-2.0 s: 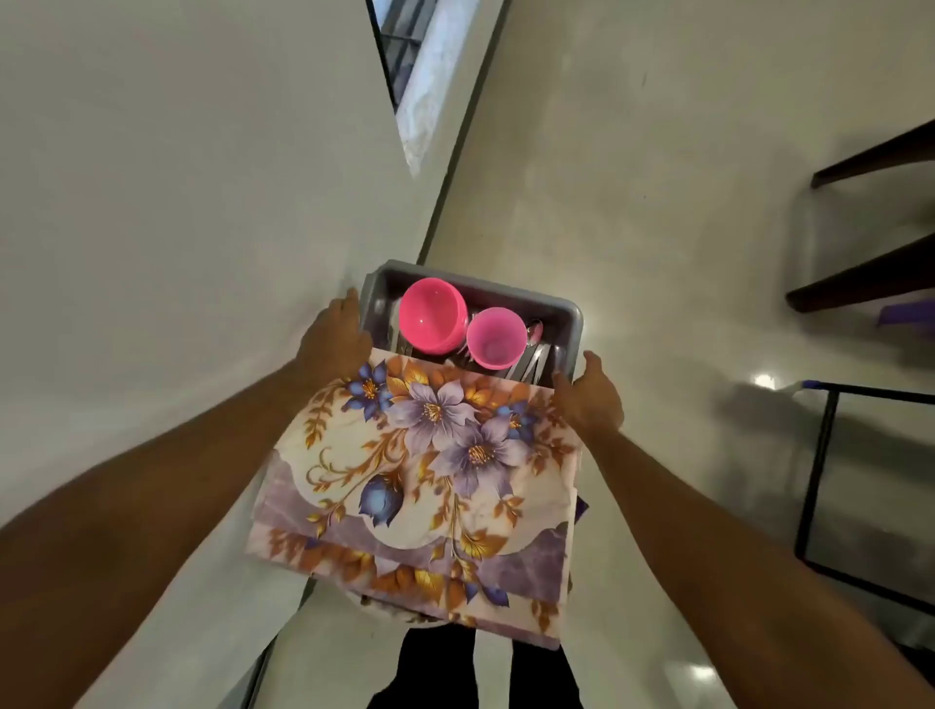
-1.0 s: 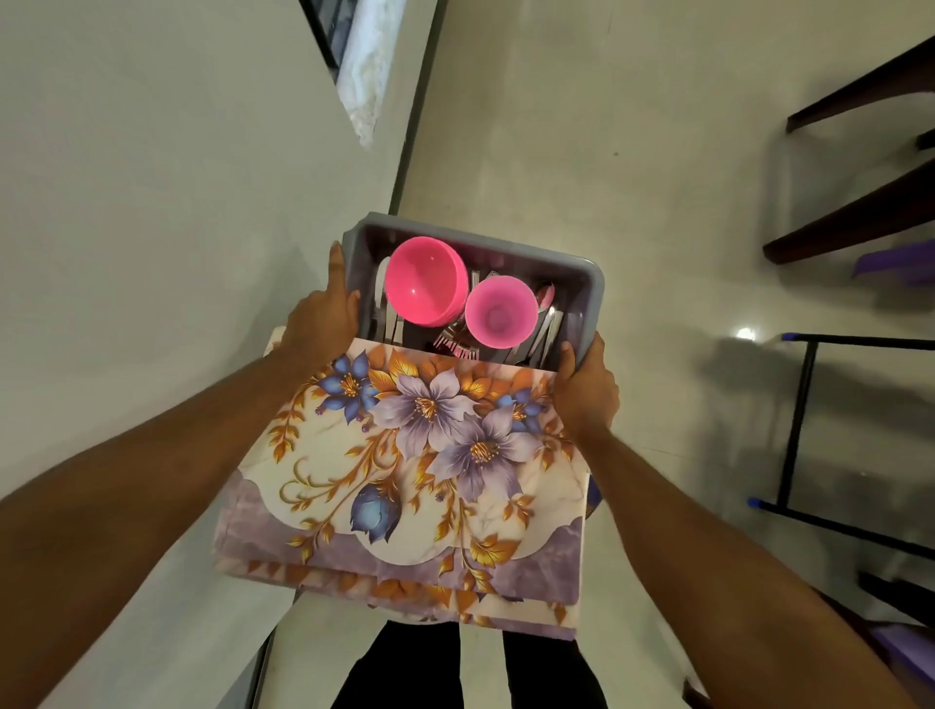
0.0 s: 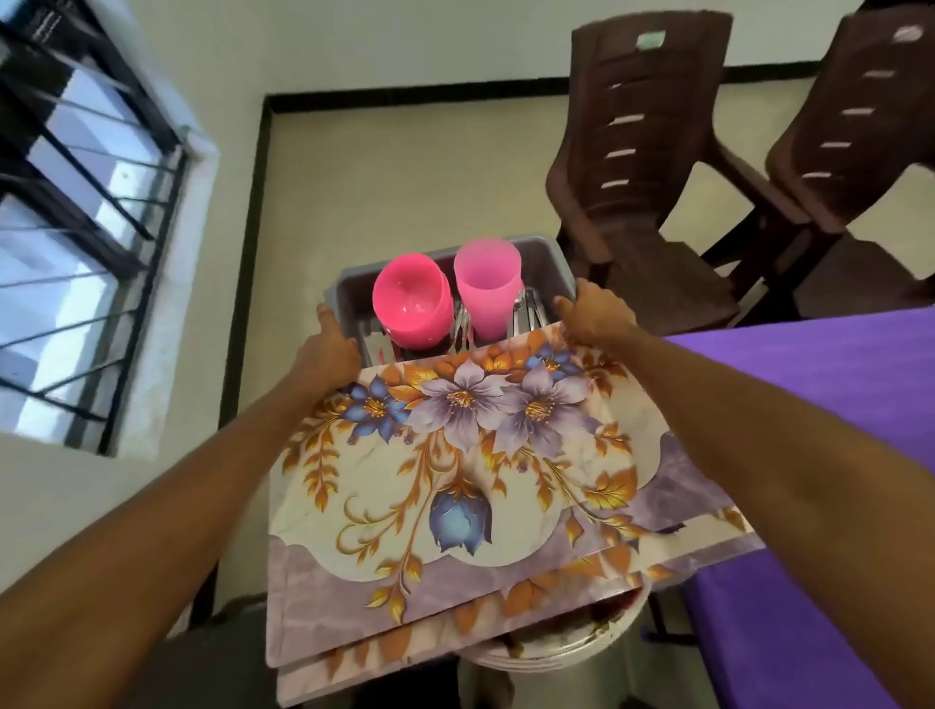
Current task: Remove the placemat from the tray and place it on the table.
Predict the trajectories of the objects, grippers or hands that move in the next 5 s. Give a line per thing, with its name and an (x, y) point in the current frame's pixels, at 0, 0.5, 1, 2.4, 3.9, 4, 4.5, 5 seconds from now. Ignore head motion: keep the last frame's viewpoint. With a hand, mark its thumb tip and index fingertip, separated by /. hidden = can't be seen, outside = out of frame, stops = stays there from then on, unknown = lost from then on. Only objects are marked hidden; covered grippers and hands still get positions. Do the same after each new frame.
gray plastic tray of tableware: (475, 417) (583, 245) (694, 216) (651, 274) (658, 259) stops
floral placemat: (467, 475) (570, 279) (683, 229) (665, 286) (684, 261) (690, 261) (730, 243) (819, 307)
left hand: (355, 339)/(320, 302) (506, 156)/(476, 123) (621, 143)/(593, 124) (590, 243)/(567, 234) (625, 240)/(627, 235) (630, 240)/(633, 234) (662, 227)/(665, 222) (746, 261)/(749, 252)
right hand: (559, 297)/(576, 297) (682, 151)/(695, 160) (779, 114)/(791, 122) (688, 222)/(696, 221) (708, 289)/(704, 295) (713, 289)/(711, 292) (771, 270)/(771, 274) (887, 366)/(882, 372)

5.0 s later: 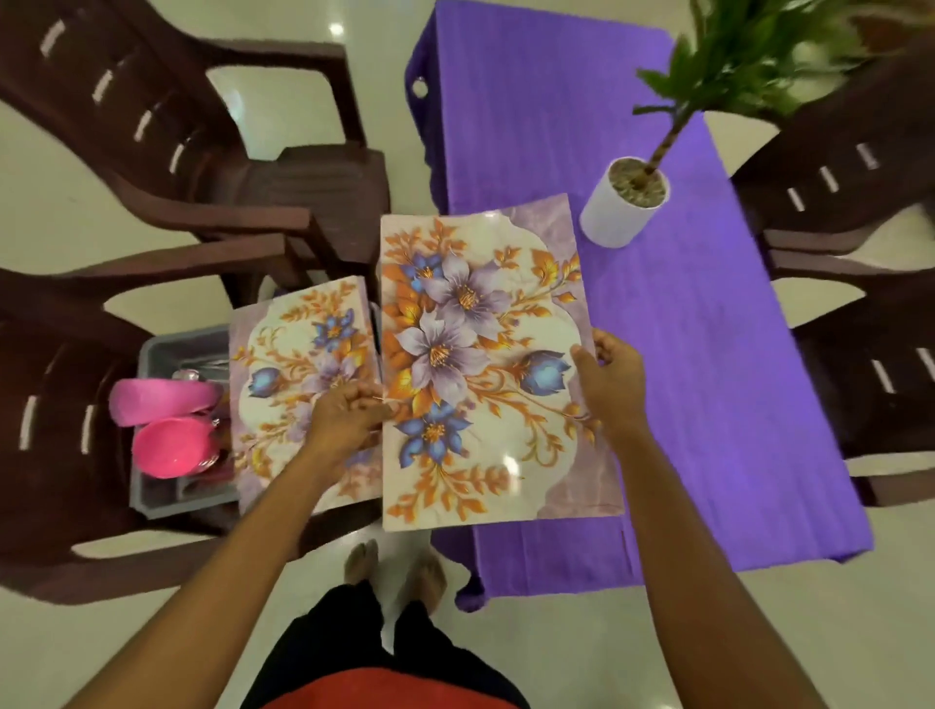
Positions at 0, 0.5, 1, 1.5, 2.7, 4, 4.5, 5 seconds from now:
floral placemat: (489, 365) (563, 397) (563, 406) (554, 401) (552, 399) (602, 408) stops
floral placemat: (304, 392) (304, 392) (304, 392) (304, 392) (304, 392) (318, 393) stops
left hand: (398, 406)/(386, 399) (495, 436)/(487, 430) (508, 444)/(486, 419) (539, 490)/(521, 411) (542, 503)/(517, 422) (275, 497)/(267, 509) (272, 490)/(268, 501) (290, 490)/(272, 475)
right hand: (576, 347)/(574, 349) (651, 392)/(652, 387) (665, 407)/(661, 407) (652, 394)/(657, 377) (635, 384)/(643, 363) (364, 395)/(372, 392) (369, 387)/(363, 387) (372, 402)/(378, 402)

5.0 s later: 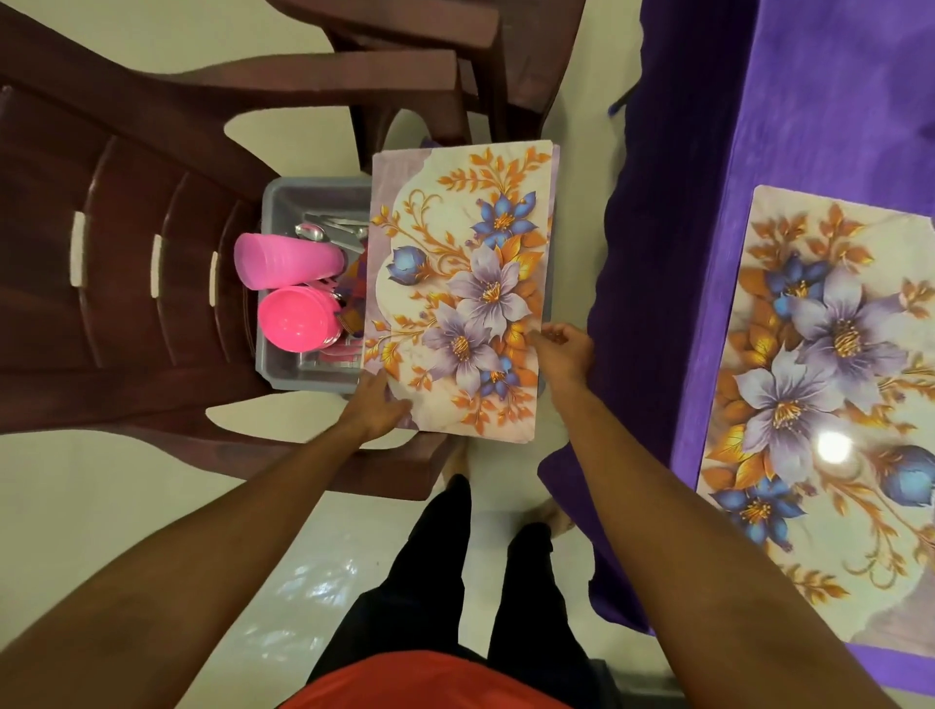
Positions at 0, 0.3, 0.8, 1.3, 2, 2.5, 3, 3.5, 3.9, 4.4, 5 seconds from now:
floral placemat: (836, 412) (836, 412) (836, 412) (836, 412) (836, 412) (836, 412) (749, 395) (745, 395) (751, 397) (758, 400) (791, 414)
floral placemat: (457, 289) (460, 286) (457, 286) (482, 294) (850, 391) outside outside outside outside outside outside
left hand: (414, 404)/(394, 376) (432, 396)/(404, 382) (431, 391)/(400, 357) (413, 371)/(406, 354) (640, 449)/(648, 429) outside outside outside outside outside outside
right hand: (525, 330)/(534, 333) (524, 339)/(532, 339) (539, 334)/(538, 325) (577, 306)/(567, 304) outside outside outside outside outside outside outside

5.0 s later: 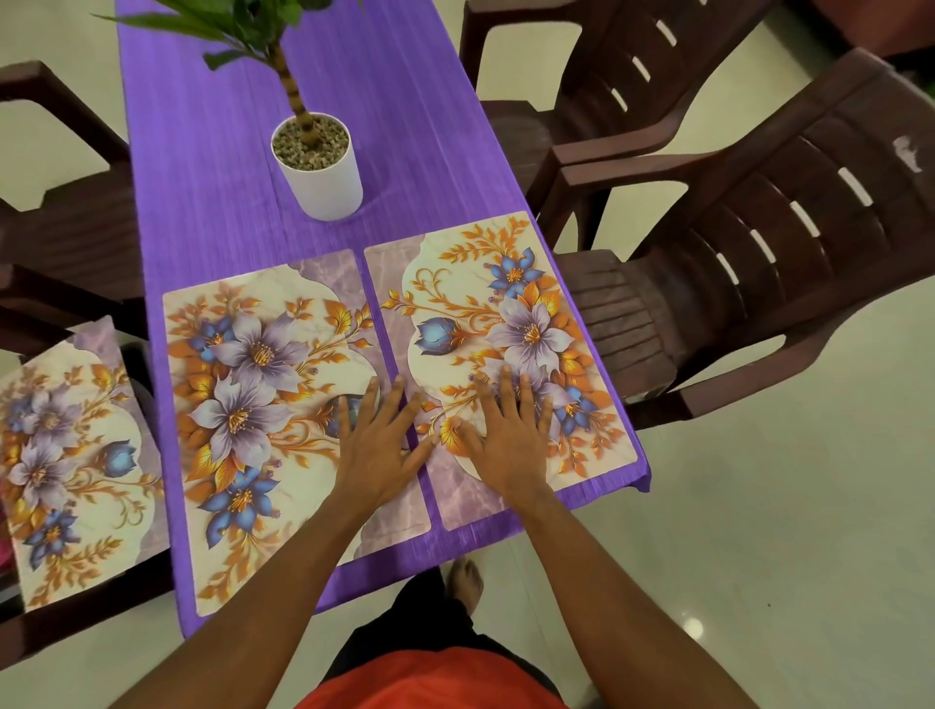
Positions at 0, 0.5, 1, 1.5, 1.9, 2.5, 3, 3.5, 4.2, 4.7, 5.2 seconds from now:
floral placemat: (77, 460) (77, 460) (77, 460) (77, 460) (128, 450) (119, 457) (125, 455) (134, 448) (150, 443) stops
left hand: (435, 431)/(418, 386) (436, 431)/(417, 387) (430, 433)/(410, 398) (114, 539)/(119, 521) outside (2, 611)/(3, 622) (4, 603)/(8, 613) outside/(3, 604) (21, 575)/(28, 575) (8, 580)/(20, 570) outside
right hand: (461, 416)/(484, 377) (460, 417)/(484, 375) (478, 419)/(486, 393) (199, 506)/(192, 508) (106, 487)/(148, 460) (123, 488)/(117, 487) (111, 489)/(127, 482) (132, 477)/(143, 469) (167, 484)/(157, 484) (146, 500)/(153, 488) (151, 487)/(157, 485)

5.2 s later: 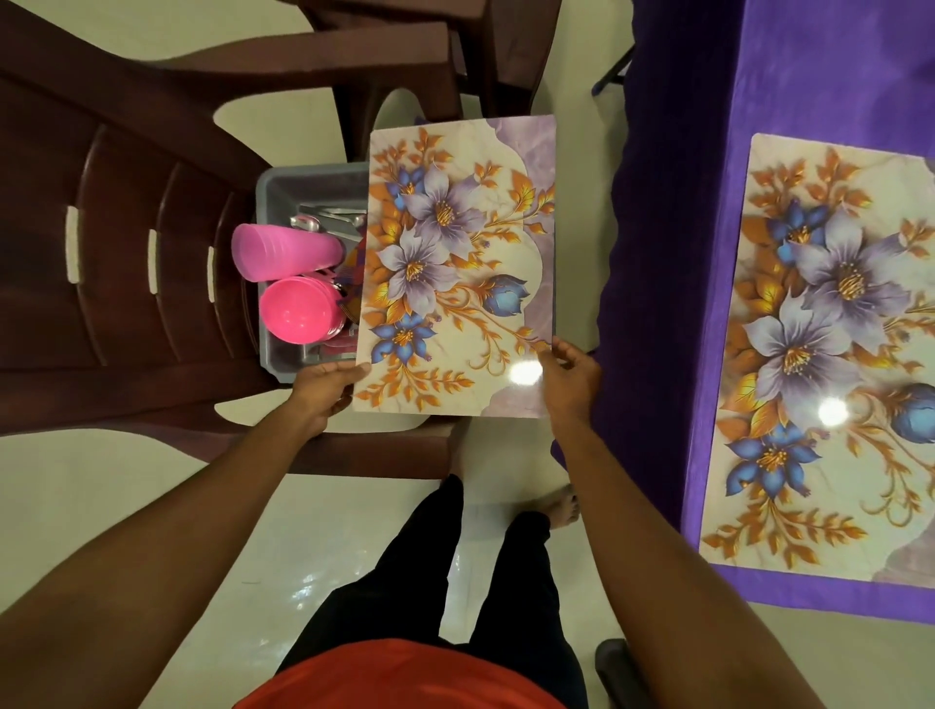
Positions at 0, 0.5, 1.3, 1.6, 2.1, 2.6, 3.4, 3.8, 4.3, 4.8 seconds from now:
floral placemat: (457, 270) (457, 274) (469, 268) (540, 285) (814, 8) outside outside outside outside outside
left hand: (371, 370)/(369, 368) (362, 372)/(369, 369) (387, 348)/(395, 352) (434, 341)/(426, 319) (719, 3)/outside outside outside outside outside outside
right hand: (539, 347)/(539, 345) (544, 359)/(542, 357) (577, 318)/(583, 292) (730, 304)/(735, 259) outside outside outside outside outside outside

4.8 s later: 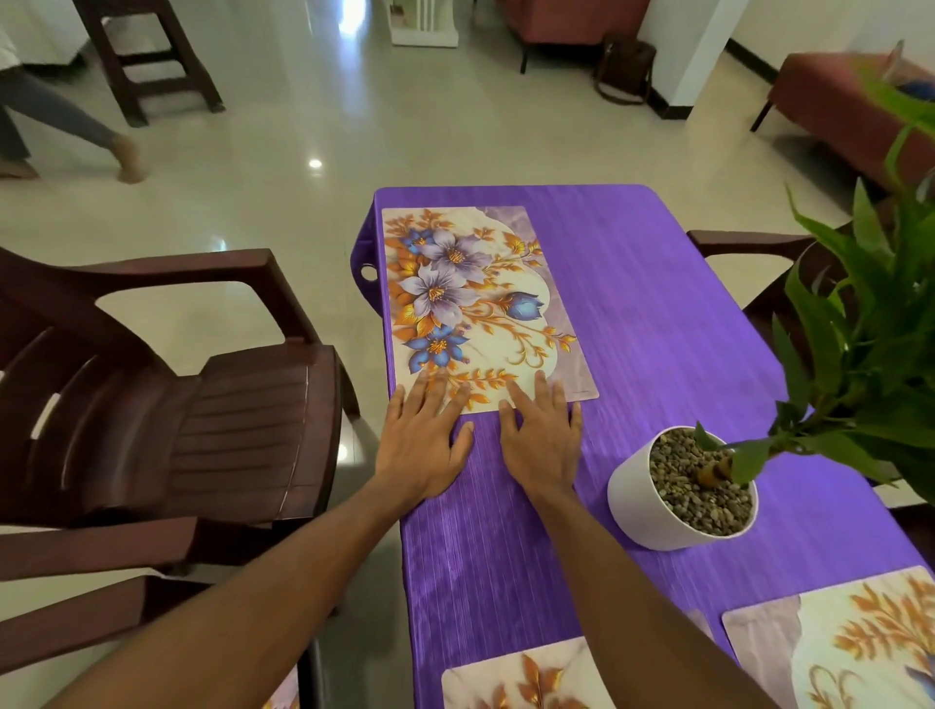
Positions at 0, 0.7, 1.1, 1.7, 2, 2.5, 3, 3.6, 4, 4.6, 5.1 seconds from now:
floral placemat: (285, 694) (285, 694) (285, 694) (285, 694) (285, 694) outside outside (223, 623) (373, 639) (598, 675) (669, 551)
left hand: (471, 421)/(463, 381) (470, 427)/(464, 403) (470, 426)/(466, 394) (469, 423)/(461, 386) (366, 502)/(362, 474) outside outside outside outside outside outside
right hand: (505, 402)/(515, 378) (505, 408)/(518, 399) (512, 405)/(520, 391) (510, 406)/(522, 382) (486, 433)/(483, 419) outside outside outside outside outside outside

